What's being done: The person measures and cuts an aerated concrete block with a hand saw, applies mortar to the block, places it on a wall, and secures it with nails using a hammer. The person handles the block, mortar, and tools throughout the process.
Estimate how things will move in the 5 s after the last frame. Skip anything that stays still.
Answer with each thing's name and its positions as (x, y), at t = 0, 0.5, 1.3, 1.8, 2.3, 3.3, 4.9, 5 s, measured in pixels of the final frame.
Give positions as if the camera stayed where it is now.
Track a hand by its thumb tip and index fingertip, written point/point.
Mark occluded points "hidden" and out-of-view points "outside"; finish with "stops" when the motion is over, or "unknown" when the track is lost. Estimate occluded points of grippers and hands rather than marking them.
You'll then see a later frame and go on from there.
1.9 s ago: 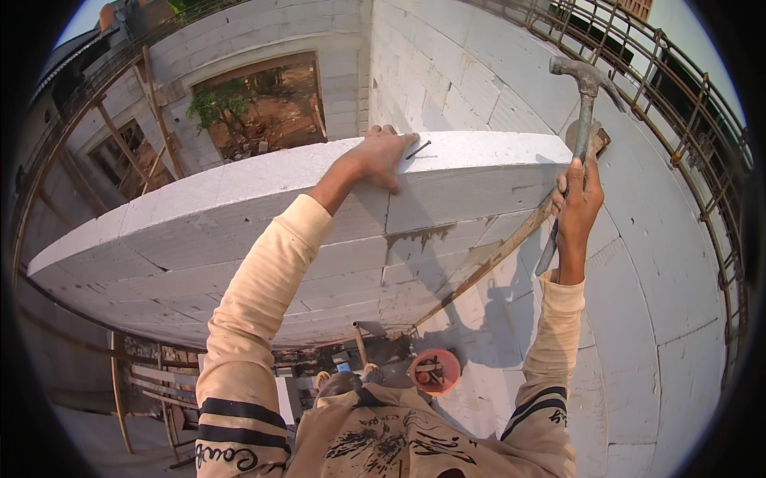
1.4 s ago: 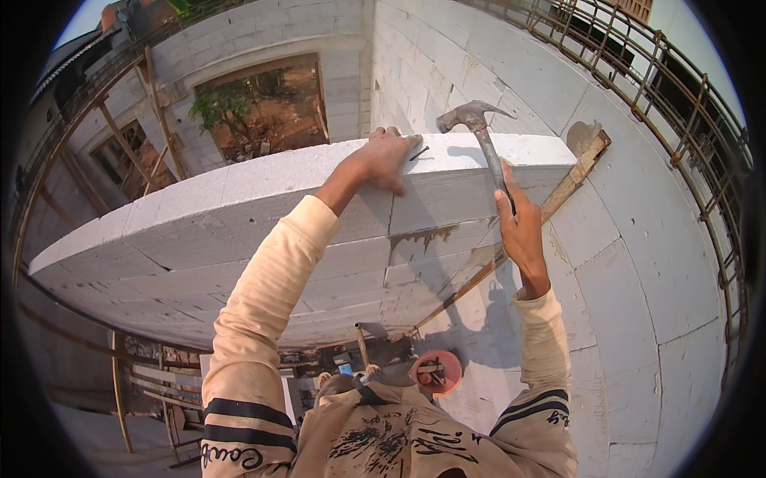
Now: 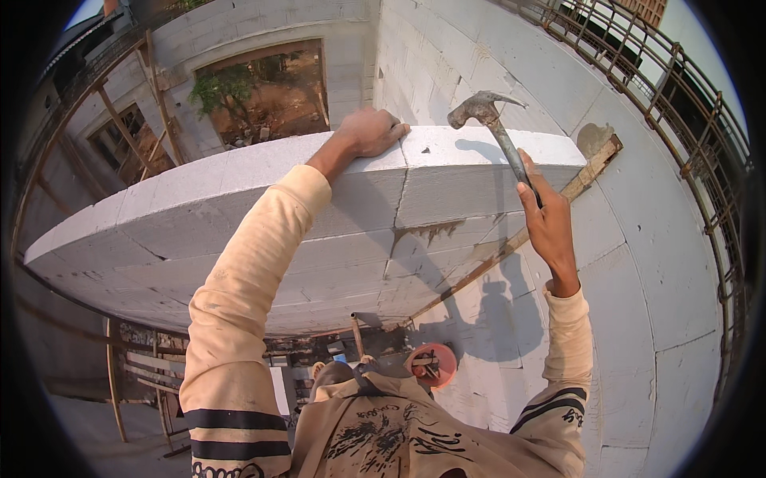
claw hammer: (505, 143) (562, 105) (516, 122) (498, 172) (421, 430) (302, 451) hidden hidden
left hand: (408, 129)/(394, 135) (407, 129)/(394, 133) (408, 127)/(394, 132) (409, 128)/(390, 131) (441, 181)/(446, 149) (432, 364)/(436, 365) (584, 137)/(590, 135) (580, 135)/(583, 129)
right hand: (521, 181)/(527, 149) (544, 170)/(555, 143) (514, 184)/(516, 145) (502, 226)/(515, 194) (414, 435)/(413, 438) (296, 451)/(293, 453) (428, 416)/(427, 418) (432, 414)/(431, 416)

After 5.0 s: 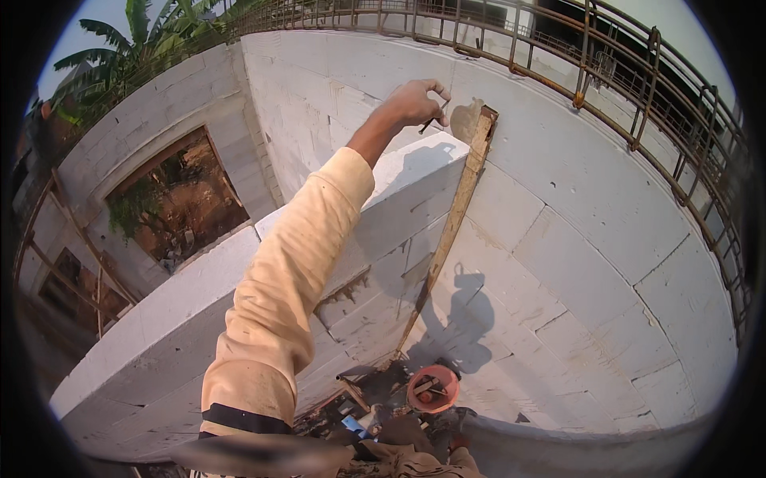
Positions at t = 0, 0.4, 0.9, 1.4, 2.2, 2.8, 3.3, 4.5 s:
claw hammer: hidden (482, 378) (514, 296) (497, 134) (481, 135) (488, 125) (482, 120) (480, 116)
dark steel nail: (432, 117) (440, 143) (445, 137) stops
left hand: (443, 125)/(447, 116) (445, 145)/(439, 144) (451, 138)/(446, 140) (459, 137)/(455, 139) (462, 131)/(460, 137) stops
right hand: (452, 431)/(452, 432) (475, 399)/(477, 398) (514, 331)/(522, 313) (528, 177)/(526, 148) (513, 165)/(502, 133) (520, 160)/(509, 126) (515, 153)/(502, 120) (505, 152)/(497, 123)

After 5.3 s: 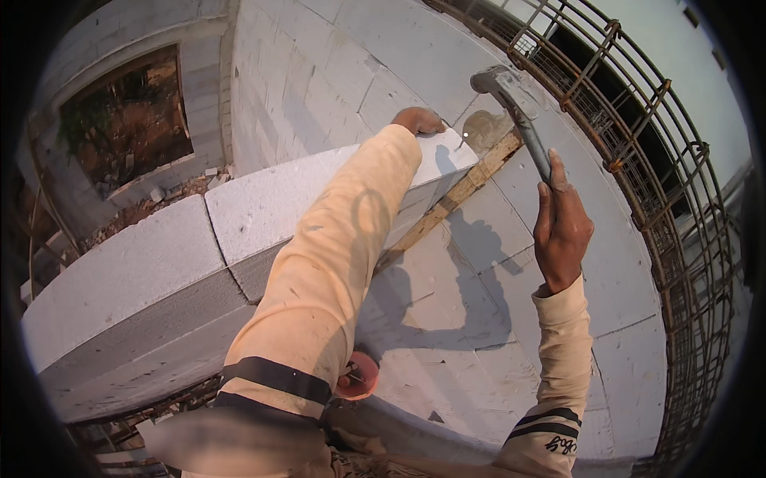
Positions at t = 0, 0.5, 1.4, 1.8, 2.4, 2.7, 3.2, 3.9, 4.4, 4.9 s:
claw hammer: (528, 131) (528, 147) (493, 168) (492, 166) (541, 133) (498, 154) (534, 138) (493, 156) (529, 140) (522, 148)
right hand: (537, 189)/(549, 155) (526, 196)/(540, 163) (516, 200)/(520, 166) (515, 197)/(518, 164) (539, 191)/(555, 163) (519, 192)/(521, 161) (536, 191)/(547, 160) (509, 191)/(513, 163) (528, 188)/(541, 163) (515, 192)/(527, 165)

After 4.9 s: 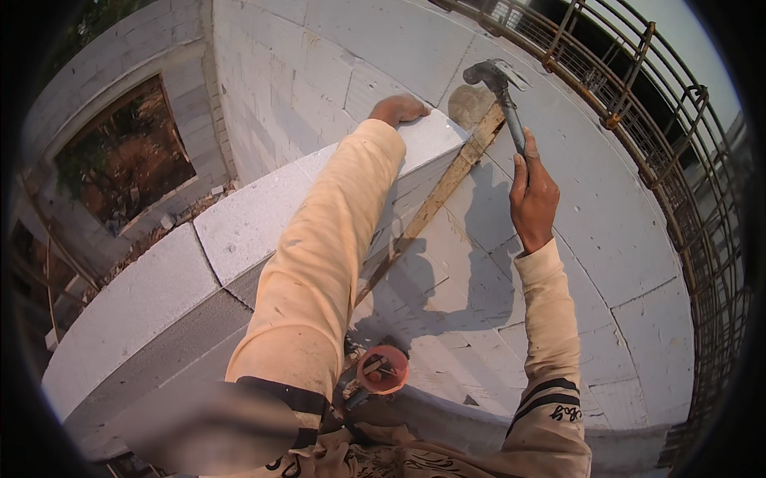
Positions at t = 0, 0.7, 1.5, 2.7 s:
claw hammer: (511, 117) (521, 250) (385, 389) (381, 388)
left hand: (428, 114)/(413, 113) (435, 118)/(420, 119) (361, 61)/(337, 36) unknown
right hand: (512, 164)/(519, 134) (506, 289)/(520, 266) (385, 398)/(386, 396) (382, 407)/(391, 402)

